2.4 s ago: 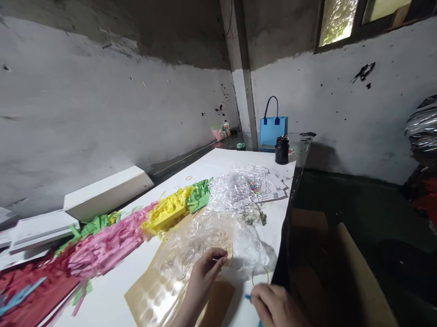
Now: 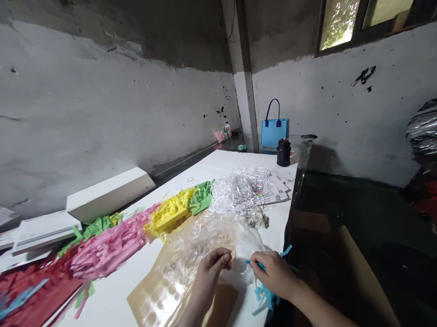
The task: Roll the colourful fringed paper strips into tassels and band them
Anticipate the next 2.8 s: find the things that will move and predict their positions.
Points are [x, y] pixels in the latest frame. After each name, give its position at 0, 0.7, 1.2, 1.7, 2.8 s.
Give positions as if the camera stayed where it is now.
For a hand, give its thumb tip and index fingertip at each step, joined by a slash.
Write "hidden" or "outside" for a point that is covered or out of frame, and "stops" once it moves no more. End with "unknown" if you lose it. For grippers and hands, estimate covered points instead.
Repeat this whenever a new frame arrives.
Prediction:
blue paper tassel: [268, 282] [272, 291] [254, 288] [248, 289] [249, 291]
right hand: [253, 262]/[251, 271] [258, 269]/[257, 280] [235, 257]/[234, 261] [231, 256]/[229, 261] [228, 256]/[226, 266]

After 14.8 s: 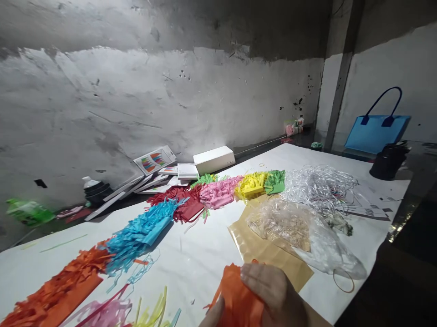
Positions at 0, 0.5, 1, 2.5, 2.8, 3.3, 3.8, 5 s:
orange fringed paper sheet: [238, 298] [255, 272] outside outside outside [228, 318] outside outside
right hand: [251, 291]/[239, 275] [271, 287]/[255, 276] outside/[231, 326] [258, 267]/[255, 252] outside [245, 284]/[243, 283] [234, 317]/[233, 320] [233, 319]/[239, 323]

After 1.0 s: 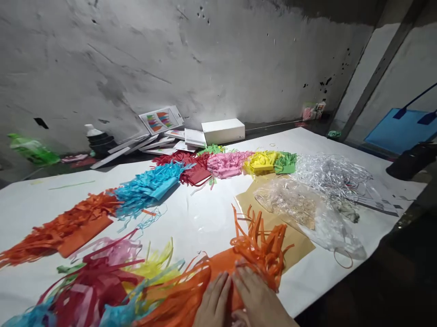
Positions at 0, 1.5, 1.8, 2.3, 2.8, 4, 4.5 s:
orange fringed paper sheet: [225, 277] [230, 280] [230, 281] [229, 270] [230, 284] stops
left hand: [237, 315]/[235, 283] [222, 311]/[228, 295] [214, 308]/[223, 290] [210, 266]/[211, 278] [219, 280]/[223, 269] [221, 285]/[227, 282] [213, 298]/[224, 290]
right hand: [230, 305]/[231, 276] [263, 234]/[260, 221] [249, 280]/[241, 280] [246, 246]/[244, 245] [236, 270]/[234, 272] [234, 271]/[239, 275] [249, 267]/[249, 274]

